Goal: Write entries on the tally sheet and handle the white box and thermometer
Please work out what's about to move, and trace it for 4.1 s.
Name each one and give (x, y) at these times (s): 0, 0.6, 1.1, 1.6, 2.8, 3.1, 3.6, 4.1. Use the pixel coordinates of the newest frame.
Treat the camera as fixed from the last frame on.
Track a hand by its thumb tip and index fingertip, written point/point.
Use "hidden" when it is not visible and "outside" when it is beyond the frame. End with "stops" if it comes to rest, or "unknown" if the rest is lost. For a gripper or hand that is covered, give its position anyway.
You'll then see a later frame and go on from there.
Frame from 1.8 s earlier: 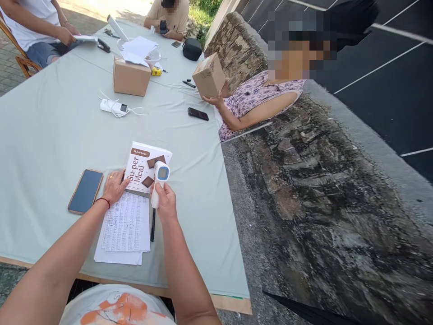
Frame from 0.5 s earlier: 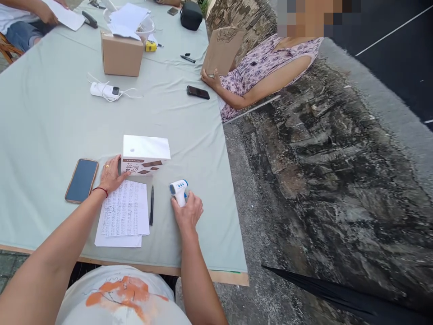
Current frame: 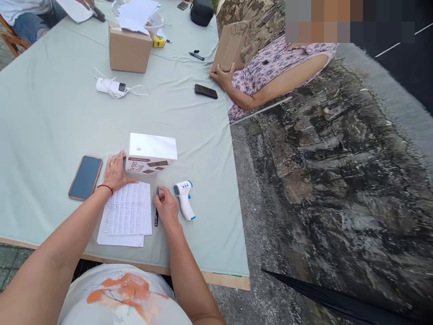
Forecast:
black pen: (157, 208) (169, 200) (165, 200) (164, 201) (164, 200) (163, 200) (165, 200) (167, 202)

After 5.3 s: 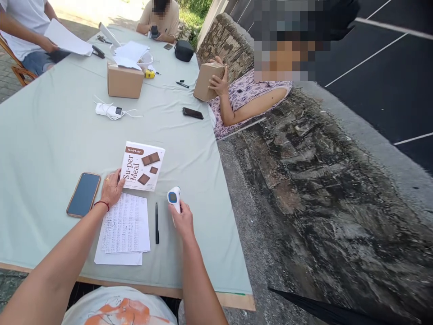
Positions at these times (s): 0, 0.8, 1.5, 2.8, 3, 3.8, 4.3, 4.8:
white and blue infrared thermometer: (175, 200) (153, 176) (152, 175) (178, 204) (179, 203) (182, 214) stops
black pen: (157, 223) (157, 223) (157, 223) (157, 223) (157, 223) (169, 220) (163, 219) (160, 217)
left hand: (123, 177)/(122, 169) (124, 178)/(122, 169) (123, 178)/(121, 169) (130, 184)/(123, 168) (129, 184)/(124, 169) (136, 198)/(126, 168) stops
right hand: (169, 203)/(173, 201) (148, 174)/(147, 181) (146, 173)/(146, 180) (174, 211)/(181, 206) (168, 209)/(174, 202) (154, 211)/(153, 208) (149, 210)/(148, 211) (147, 209)/(146, 210)

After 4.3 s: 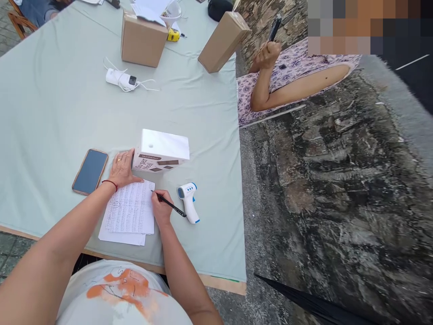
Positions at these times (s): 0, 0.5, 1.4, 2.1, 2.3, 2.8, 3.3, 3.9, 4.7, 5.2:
white Super Meal box: (161, 151) (161, 151) (161, 151) (161, 151) (161, 151) (161, 151) (159, 150) (155, 145) stops
white and blue infrared thermometer: (189, 201) (189, 201) (189, 201) (189, 201) (189, 201) (189, 201) (189, 201) (189, 201) (194, 194) (168, 159)
black pen: (170, 204) (166, 202) (166, 202) (167, 202) (167, 203) (166, 202) (167, 202) (162, 206) (159, 204) (159, 204)
left hand: (141, 181)/(134, 149) (141, 180)/(134, 148) (141, 180)/(134, 148) (141, 180)/(134, 148) (141, 180)/(134, 148) (142, 180)/(135, 148) (137, 169)/(134, 148) (134, 160)/(131, 149) stops
right hand: (154, 193)/(153, 194) (152, 192)/(150, 193) (152, 192)/(151, 193) (153, 192)/(152, 194) (154, 192)/(152, 194) (154, 192)/(153, 194) (154, 192)/(153, 194) (166, 197)/(159, 186) (185, 197)/(192, 194) (163, 162)/(159, 162)

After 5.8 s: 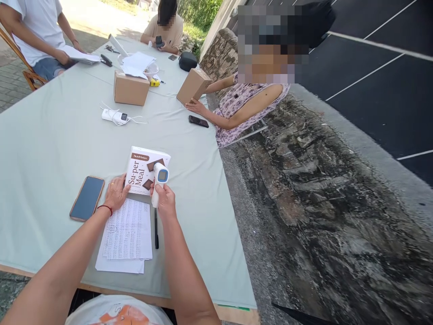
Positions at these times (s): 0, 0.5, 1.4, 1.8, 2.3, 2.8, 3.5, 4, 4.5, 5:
white Super Meal box: (147, 171) (147, 171) (145, 169) (145, 169) (147, 178) (162, 171) stops
white and blue infrared thermometer: (159, 182) (159, 183) (182, 215) (182, 216) (178, 213) (184, 223) stops
black pen: (156, 228) (156, 228) (156, 228) (156, 228) (156, 228) (164, 229) (171, 230) (171, 226) stops
left hand: (129, 184)/(127, 174) (129, 184)/(127, 174) (128, 182)/(125, 172) (129, 183)/(125, 171) (129, 191)/(126, 173) (140, 201)/(127, 171) (148, 207)/(137, 176) stops
right hand: (155, 183)/(153, 184) (154, 183)/(153, 186) (172, 219)/(169, 218) (173, 220)/(175, 214) (168, 218)/(173, 211) (165, 221)/(160, 211) (165, 219)/(157, 215) (158, 218)/(156, 220) stops

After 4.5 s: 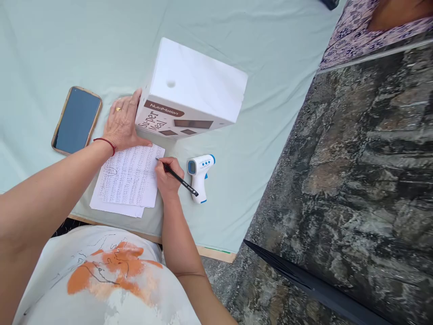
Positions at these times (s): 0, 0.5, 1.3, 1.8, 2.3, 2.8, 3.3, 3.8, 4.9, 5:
white Super Meal box: (191, 90) (191, 90) (191, 90) (191, 90) (191, 90) (191, 90) (191, 90) (186, 78) (166, 94) (166, 93)
white and blue infrared thermometer: (200, 175) (200, 175) (200, 175) (200, 175) (200, 175) (200, 175) (200, 175) (200, 175) (192, 115) (190, 113)
black pen: (178, 178) (180, 179) (178, 178) (179, 178) (180, 179) (182, 178) (180, 179) (170, 180) (155, 183) (155, 183)
left hand: (152, 148)/(141, 98) (152, 148)/(142, 98) (153, 147)/(142, 99) (156, 147)/(142, 99) (156, 147)/(141, 100) (154, 145)/(144, 99) (156, 141)/(144, 99) (146, 118)/(141, 89) (133, 111)/(130, 93) (133, 111)/(130, 93)
right hand: (160, 162)/(157, 164) (162, 163)/(159, 165) (161, 163)/(158, 164) (162, 163)/(159, 164) (163, 163)/(160, 165) (164, 164)/(161, 165) (164, 163)/(162, 165) (170, 169)/(167, 157) (180, 124)/(173, 129) (179, 122)/(172, 128)

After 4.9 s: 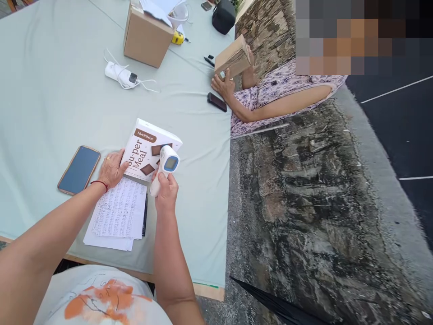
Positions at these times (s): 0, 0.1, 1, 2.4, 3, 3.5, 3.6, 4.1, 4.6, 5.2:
white and blue infrared thermometer: (165, 167) (164, 166) (163, 166) (176, 198) (177, 206) stops
black pen: (145, 215) (145, 215) (145, 215) (145, 215) (150, 215) (176, 209) (169, 206) (162, 207) stops
left hand: (128, 161)/(125, 149) (128, 162)/(125, 149) (128, 161)/(125, 150) (134, 168)/(127, 149) (136, 182)/(129, 148) stops
right hand: (159, 172)/(156, 174) (159, 171)/(155, 174) (156, 171)/(153, 173) (169, 203)/(177, 199) (154, 203)/(151, 197) (163, 198)/(157, 195) (156, 197)/(152, 196) (147, 198)/(145, 198) stops

